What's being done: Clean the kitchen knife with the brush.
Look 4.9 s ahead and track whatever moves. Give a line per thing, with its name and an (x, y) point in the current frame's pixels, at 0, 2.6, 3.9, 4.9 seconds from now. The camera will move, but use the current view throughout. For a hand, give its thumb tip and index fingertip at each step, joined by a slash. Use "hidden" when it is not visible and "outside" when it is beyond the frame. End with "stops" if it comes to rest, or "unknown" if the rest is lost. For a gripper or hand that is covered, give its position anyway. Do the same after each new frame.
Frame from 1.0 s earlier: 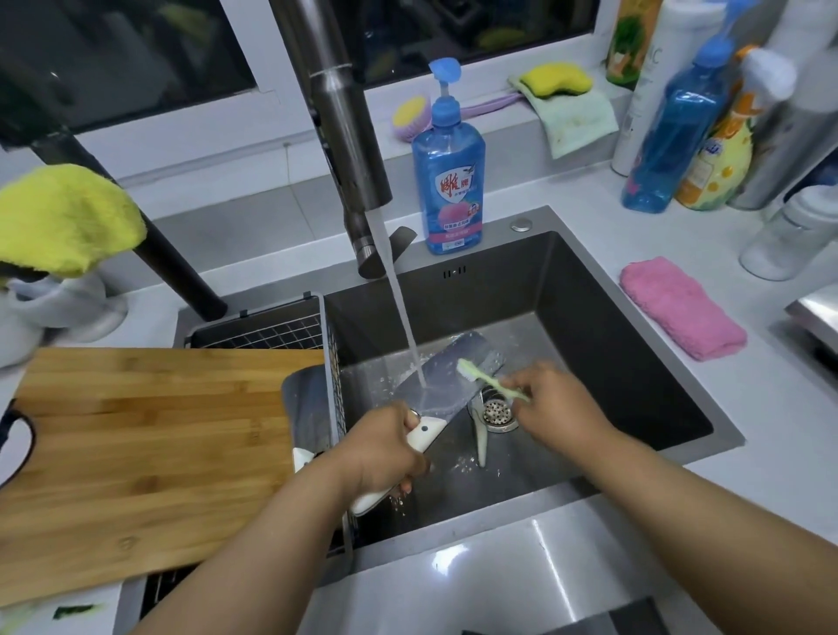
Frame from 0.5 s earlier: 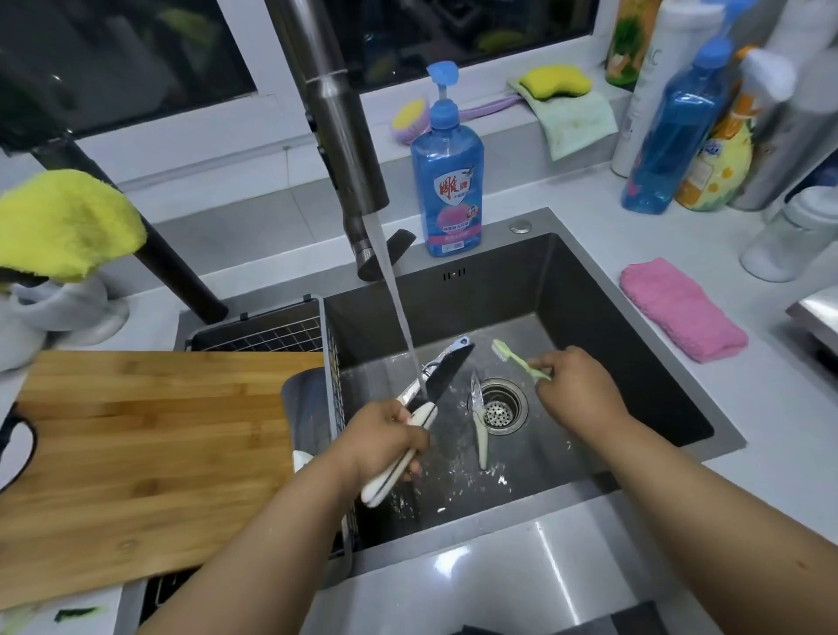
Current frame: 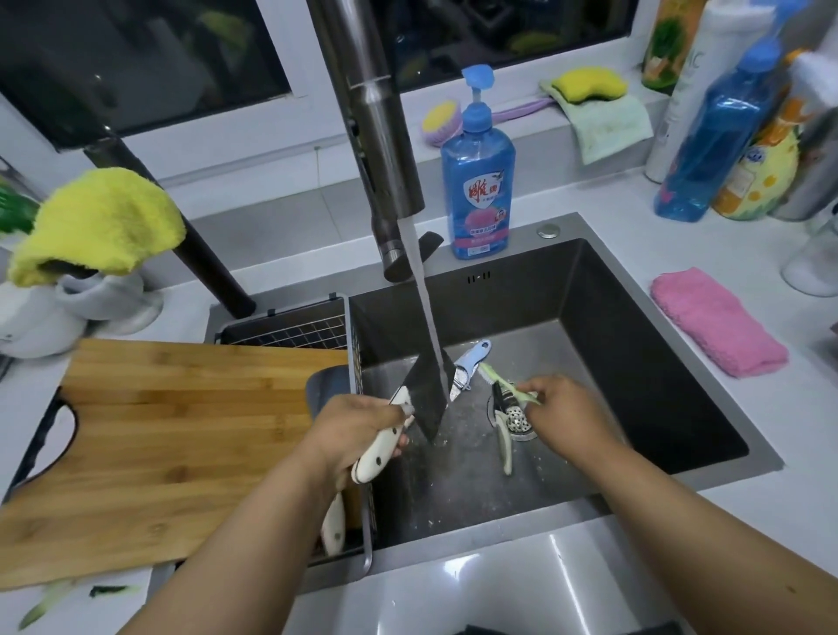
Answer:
white-handled cleaver: (412, 408) (328, 447) stops
white-handled kitchen knife: hidden (434, 398) (468, 420) (460, 415)
light green brush: (511, 389) (505, 370) (507, 417) (508, 402)
left hand: (411, 412)/(408, 421) (431, 409)/(416, 410) (458, 451)/(434, 441) (445, 450)/(428, 442)
right hand: (527, 406)/(513, 390) (514, 379)/(507, 367) (524, 428)/(508, 421) (519, 410)/(506, 404)

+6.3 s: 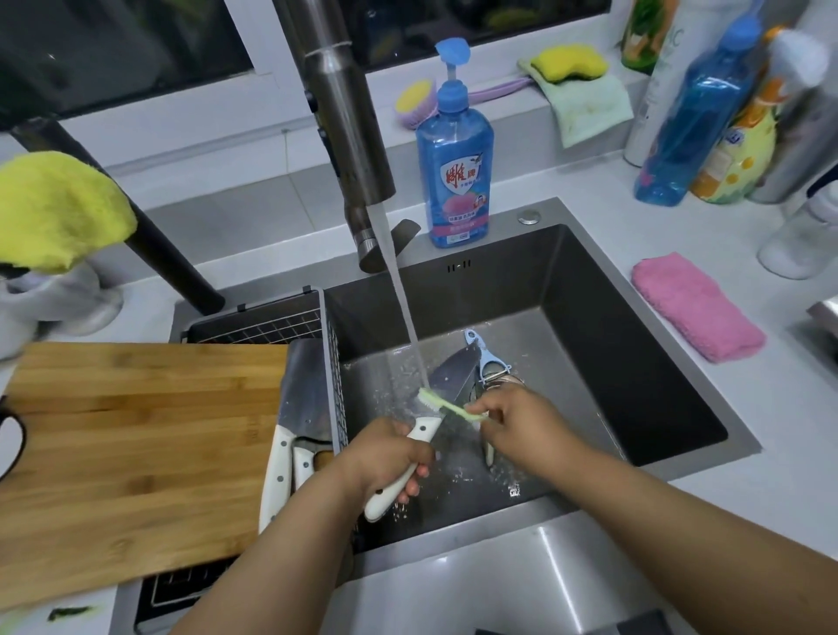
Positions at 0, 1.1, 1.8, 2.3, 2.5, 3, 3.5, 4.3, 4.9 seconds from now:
white-handled kitchen knife: (429, 419) (433, 410) (431, 407) (435, 399) (435, 398) (433, 410) (419, 405) (330, 393) (294, 421)
light green brush: (458, 411) (451, 393) (485, 373) (474, 383) (479, 376) (509, 353) (468, 397) (452, 380) (451, 392)
left hand: (431, 461)/(429, 456) (426, 397)/(435, 444) (428, 397)/(429, 443) (430, 390)/(436, 435) (428, 389)/(435, 434) (462, 442)/(437, 443) (408, 410)/(420, 424) (323, 413)/(319, 425) (288, 429)/(281, 448)
right hand: (477, 418)/(464, 405) (469, 400)/(456, 393) (498, 381)/(486, 374) (491, 390)/(479, 381) (495, 384)/(481, 377) (527, 362)/(510, 358) (484, 411)/(471, 399) (462, 390)/(453, 382) (454, 404)/(448, 397)

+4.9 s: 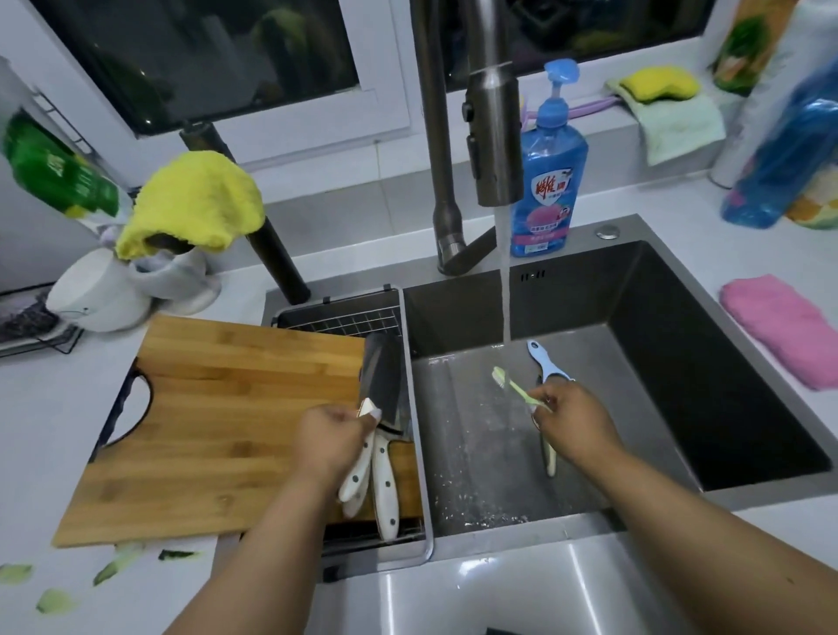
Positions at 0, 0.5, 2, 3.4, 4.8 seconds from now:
white-handled kitchen knife: (372, 408) (396, 422) stops
small paring knife: (549, 449) (549, 449) (527, 427) (499, 406) (495, 406)
light green brush: (526, 395) (544, 390) (593, 392) (576, 399) (562, 393)
left hand: (376, 413)/(367, 430) (376, 414)/(381, 424) (527, 445)/(531, 443) (495, 415)/(494, 426) (476, 406)/(492, 421)
right hand: (530, 408)/(523, 401) (553, 404)/(544, 394) (600, 403)/(594, 392) (585, 408)/(573, 395) (573, 403)/(559, 389)

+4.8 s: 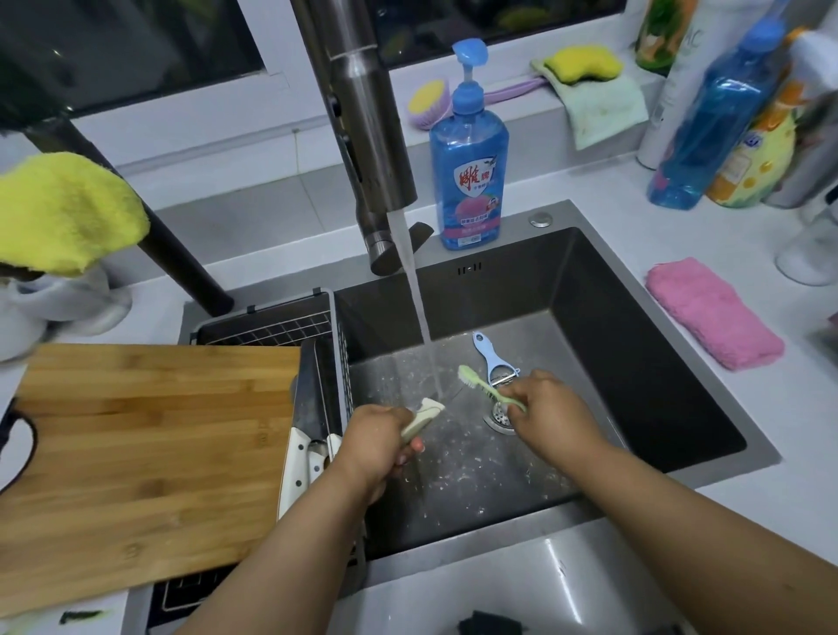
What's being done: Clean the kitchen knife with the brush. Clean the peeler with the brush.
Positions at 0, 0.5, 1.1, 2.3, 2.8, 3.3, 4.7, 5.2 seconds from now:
small paring knife: (427, 412) (420, 407) (355, 394) (283, 452) stops
light blue peeler: (492, 357) (492, 357) (492, 357) (492, 357) (492, 357) (489, 346) (432, 400) (418, 397)
light green brush: (495, 393) (472, 404) (464, 398) (500, 402) (553, 371) (552, 365) (495, 406) (478, 423)
left hand: (407, 415)/(424, 429) (416, 414)/(416, 393) (350, 415)/(343, 391) (412, 365)/(417, 380) (494, 365)/(496, 370) (522, 357)/(512, 368) (416, 403)/(440, 398) (414, 401)/(436, 394)
right hand: (505, 402)/(493, 388) (488, 414)/(473, 403) (473, 412)/(462, 402) (510, 415)/(498, 398) (563, 383)/(554, 371) (564, 374)/(553, 362) (511, 420)/(492, 402) (493, 434)/(476, 417)

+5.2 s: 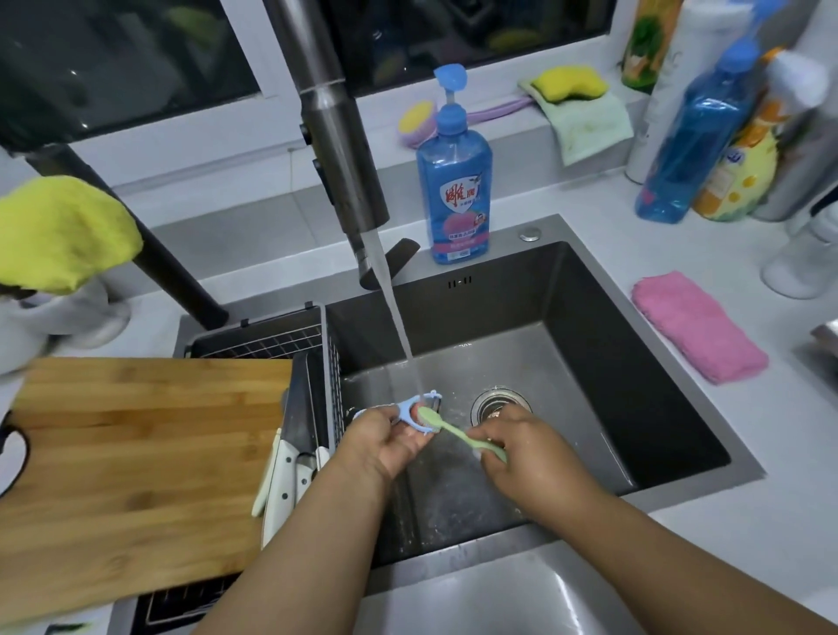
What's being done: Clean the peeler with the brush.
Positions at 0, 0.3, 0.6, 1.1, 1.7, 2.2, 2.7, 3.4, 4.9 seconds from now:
light blue peeler: (406, 410) (401, 405) (405, 405) (420, 415) (411, 423) (428, 416) (394, 381) (383, 379) (248, 411)
light green brush: (462, 436) (463, 420) (450, 424) (468, 404) (436, 433) (447, 405) (452, 433) (440, 437) (403, 387)
left hand: (402, 414)/(424, 407) (405, 409)/(425, 404) (405, 404)/(432, 405) (401, 401)/(418, 401) (398, 375)/(420, 393) (404, 376)/(440, 376) (378, 348)/(396, 341) (364, 348)/(380, 340) (220, 410)/(209, 417)
right hand: (477, 448)/(460, 430) (475, 433)/(459, 416) (465, 436)/(449, 419) (478, 420)/(467, 399) (452, 445)/(442, 429) (460, 415)/(445, 397) (461, 445)/(450, 430) (453, 445)/(439, 431) (417, 402)/(413, 394)

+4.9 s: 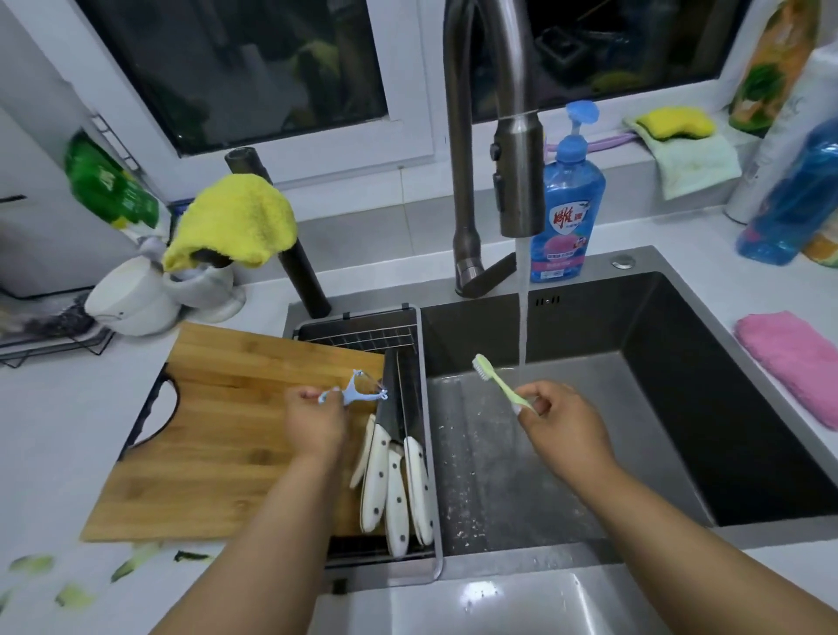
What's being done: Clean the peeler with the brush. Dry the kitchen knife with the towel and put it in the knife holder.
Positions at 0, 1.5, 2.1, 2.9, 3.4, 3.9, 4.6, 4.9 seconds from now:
light blue peeler: (352, 393) (369, 404) stops
light green brush: (505, 388) (546, 375) (682, 287) (696, 262) (712, 285) stops
yellow towel: (233, 220) (233, 220) (233, 220) (233, 220) (233, 220) (233, 220) (265, 212) (413, 328)
left hand: (332, 388)/(322, 392) (512, 295)/(498, 303) (555, 321)/(556, 339) (556, 329)/(570, 343) (536, 351)/(524, 351) (285, 232)/(275, 260) (291, 250)/(261, 263) (341, 265)/(400, 283)
right hand: (518, 404)/(514, 396) (572, 389)/(562, 376) (704, 301)/(703, 292) (702, 260)/(711, 258) (538, 374)/(538, 350) (453, 351)/(462, 345) (395, 225)/(364, 249) (402, 284)/(361, 280)

